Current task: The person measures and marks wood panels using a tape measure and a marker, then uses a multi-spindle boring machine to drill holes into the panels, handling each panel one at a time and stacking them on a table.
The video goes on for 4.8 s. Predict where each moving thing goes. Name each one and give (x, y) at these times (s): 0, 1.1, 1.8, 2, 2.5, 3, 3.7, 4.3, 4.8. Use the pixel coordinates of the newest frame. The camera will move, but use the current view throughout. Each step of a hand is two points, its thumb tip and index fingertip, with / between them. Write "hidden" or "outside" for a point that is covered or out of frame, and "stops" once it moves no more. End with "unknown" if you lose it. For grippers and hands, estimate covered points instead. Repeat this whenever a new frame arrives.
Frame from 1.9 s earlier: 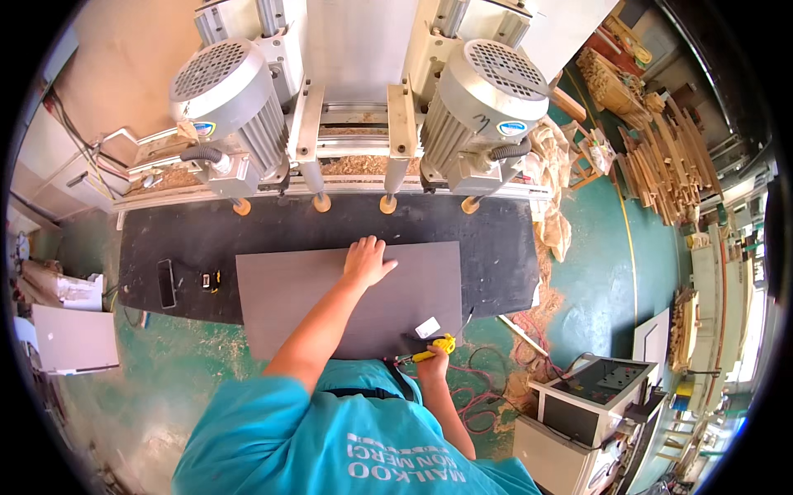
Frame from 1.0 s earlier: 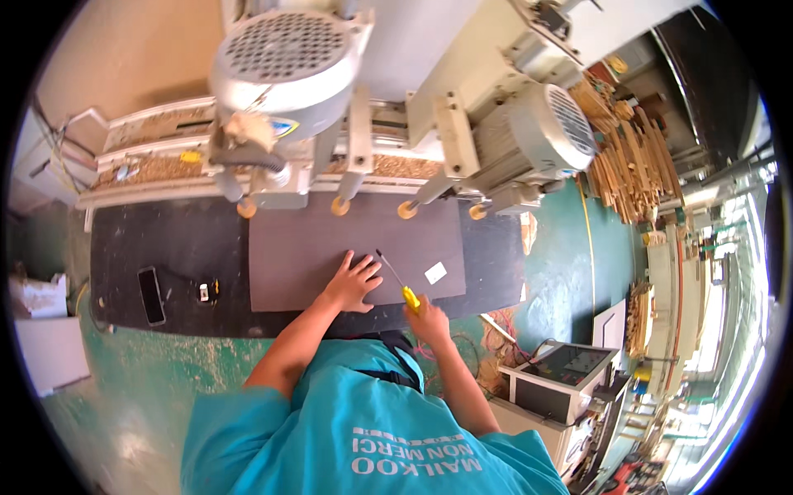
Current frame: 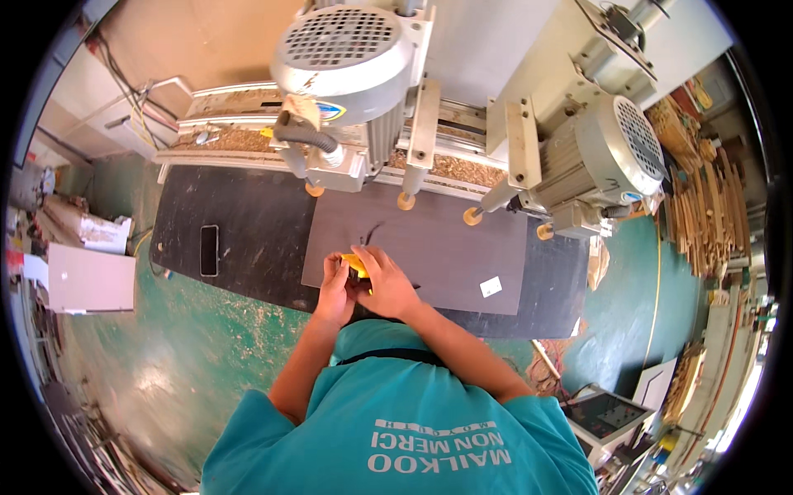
black and yellow tape measure: (356, 281) (519, 250) (522, 244) (527, 244) (550, 242) (553, 237) (554, 237) (518, 293) (444, 288)
left hand: (341, 260)/(344, 254) (301, 225)/(296, 220) (289, 261)/(287, 256) (269, 257)/(268, 252) (298, 266)/(287, 257) (281, 266)/(280, 254) (270, 257)/(277, 246) (327, 250)/(331, 254) (450, 295)/(454, 275)
right hand: (362, 286)/(358, 259) (517, 250)/(517, 252) (518, 243)/(520, 245) (523, 242)/(526, 244) (551, 243)/(554, 242) (557, 234)/(560, 234) (556, 233)/(560, 231) (511, 294)/(512, 292) (442, 298)/(443, 289)

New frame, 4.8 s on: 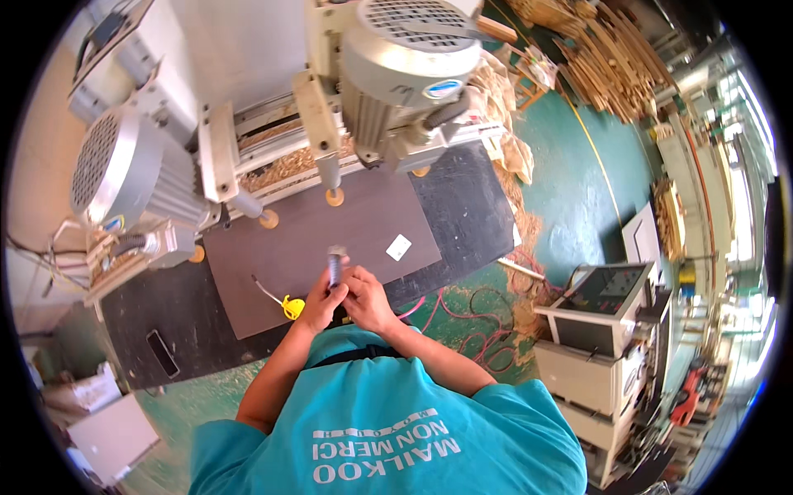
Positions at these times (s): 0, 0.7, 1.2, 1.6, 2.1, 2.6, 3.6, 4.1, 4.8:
yellow air blow gun: (292, 307) (292, 307) (292, 307) (292, 307) (292, 307) (292, 307) (504, 343) (510, 408) (440, 373)
black and yellow tape measure: (336, 282) (313, 204) (304, 198) (306, 215) (310, 238) (315, 264) (196, 356) stops
left hand: (344, 286)/(345, 262) (315, 202)/(308, 207) (306, 202)/(294, 204) (304, 198)/(288, 199) (304, 196)/(288, 200) (326, 273)/(304, 241) (318, 307)/(307, 265) (310, 306)/(304, 262) (309, 299)/(308, 265)
right hand: (341, 292)/(336, 283) (413, 282)/(414, 276) (365, 297)/(357, 269) (365, 296)/(358, 269) (366, 297)/(358, 269) (369, 295)/(360, 270) (495, 347)/(494, 339) (507, 401)/(507, 394) (431, 379)/(444, 359)

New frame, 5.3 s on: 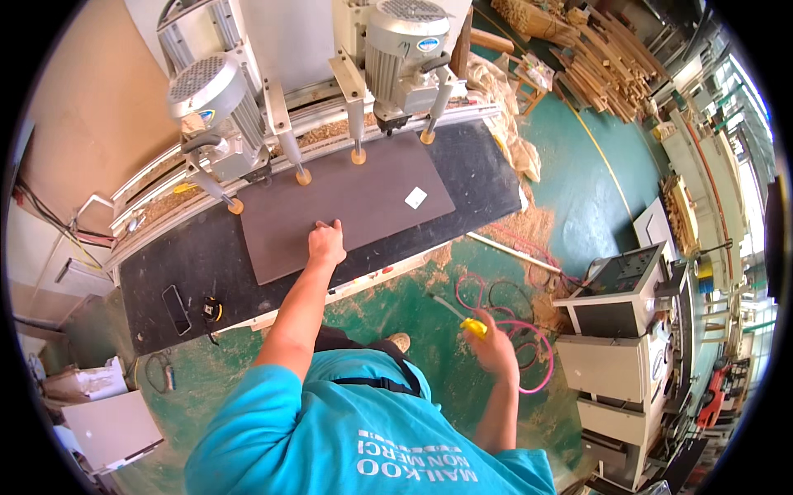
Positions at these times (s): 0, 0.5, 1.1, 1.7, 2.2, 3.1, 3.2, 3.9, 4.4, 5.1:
dark brown wood panel: (344, 204) (344, 204) (344, 204) (344, 204) (344, 204) (374, 220) (373, 220) (350, 199) (373, 253) (366, 262)
yellow air blow gun: (475, 328) (511, 362) (496, 399) (520, 329) (450, 340) (451, 328) (459, 316) (432, 302) (493, 303) (461, 157)
left hand: (336, 247)/(334, 225) (376, 181)/(375, 149) (404, 212)/(414, 179) (285, 274)/(267, 250) (270, 265)/(250, 250) (363, 291)/(369, 265) (362, 288)/(370, 264) (272, 257)/(281, 239) (358, 321)/(363, 298) (336, 344)/(344, 350)
right hand: (466, 334)/(481, 311) (498, 361)/(512, 339) (480, 405)/(493, 380) (508, 330)/(521, 318) (442, 347)/(450, 329) (457, 318)/(463, 306) (464, 309)/(470, 300) (426, 308)/(426, 306) (491, 316)/(492, 299) (420, 168)/(414, 154)

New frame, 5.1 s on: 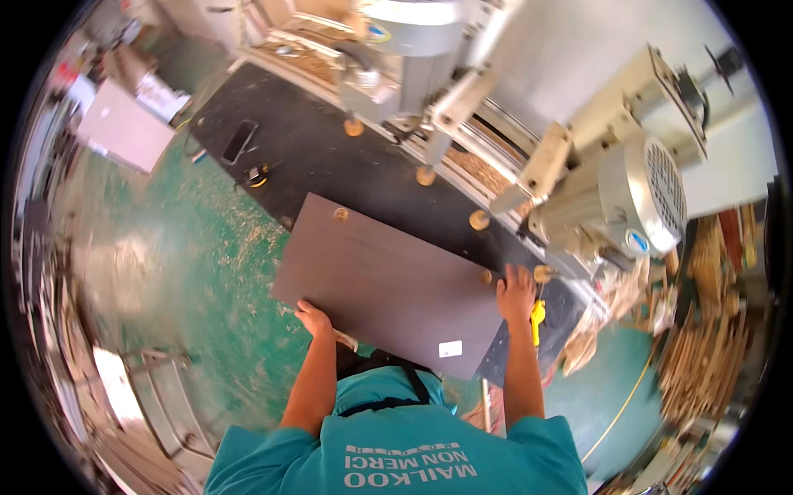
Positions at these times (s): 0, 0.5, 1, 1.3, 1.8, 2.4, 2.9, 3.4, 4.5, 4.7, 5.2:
dark brown wood panel: (388, 285) (362, 305) (254, 436) (250, 454) outside outside outside outside outside stops
left hand: (299, 299)/(301, 306) (290, 339)/(304, 337) (278, 454)/(284, 439) (294, 481)/(283, 468) outside outside outside outside outside stops
right hand: (505, 283)/(516, 268) (449, 293)/(446, 276) (215, 444)/(217, 428) (206, 440)/(203, 433) outside outside outside outside outside outside outside

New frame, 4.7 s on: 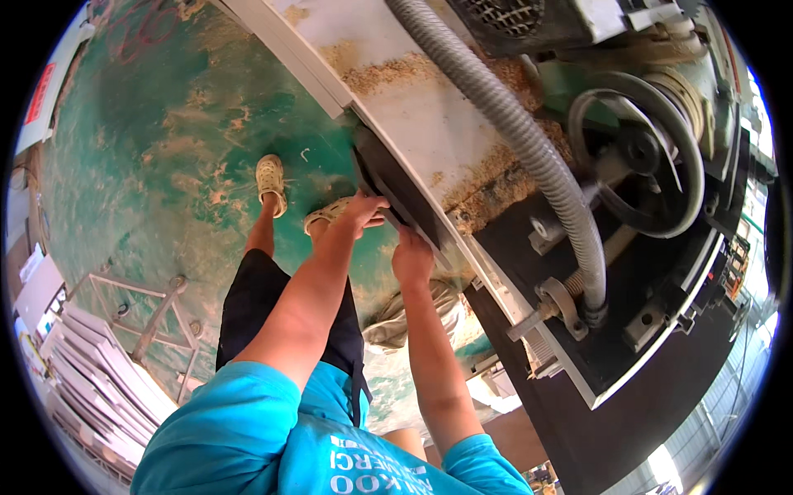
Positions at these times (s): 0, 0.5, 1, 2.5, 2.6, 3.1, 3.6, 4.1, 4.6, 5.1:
white film-covered panel with sticker: (104, 435) (104, 435) (104, 435) (104, 435) (104, 435) (104, 435) (104, 436) (67, 390) hidden hidden
left hand: (388, 205)/(380, 196) (385, 217)/(372, 195) (329, 227)/(332, 201) (89, 245)/(91, 241) (76, 257)/(77, 254) (38, 321)/(40, 316) (85, 411)/(82, 403) (50, 332)/(56, 331) (50, 365)/(53, 366) unknown
right hand: (402, 242)/(402, 228) (405, 278)/(407, 264) (412, 255)/(418, 240) (131, 106)/(139, 101) (116, 78)/(121, 72) (33, 194)/(35, 195) (43, 258)/(48, 259) unknown

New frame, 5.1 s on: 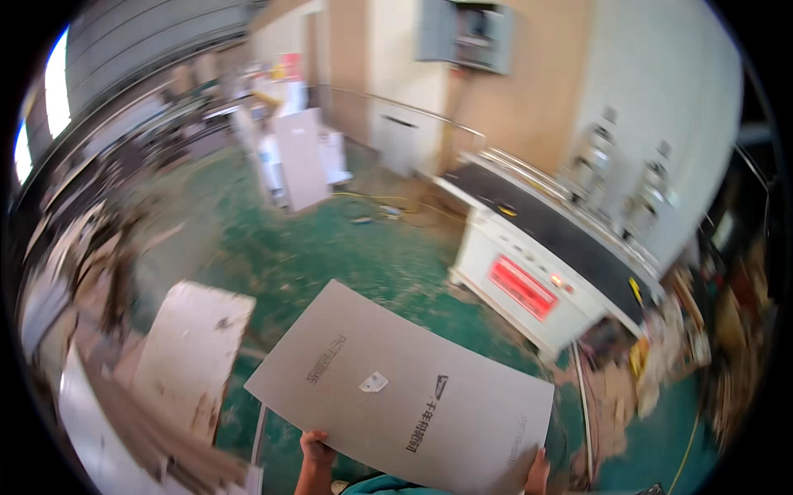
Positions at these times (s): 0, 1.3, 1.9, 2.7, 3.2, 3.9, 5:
white film-covered panel with sticker: (403, 396) (447, 312) (332, 351) (233, 360) (217, 352) stops
pair of white film-covered panels: (100, 452) (100, 452) (100, 452) (100, 452) (100, 452) (99, 458) (116, 449)
left hand: (321, 435)/(320, 407) (412, 320)/(411, 320) (308, 399)/(304, 395) (288, 476)/(286, 474) outside unknown
right hand: (539, 446)/(532, 452) (539, 306)/(533, 317) (425, 287)/(422, 299) (296, 380)/(300, 381) (259, 415)/(265, 417) (133, 422)/(138, 414) (135, 367)/(142, 379)

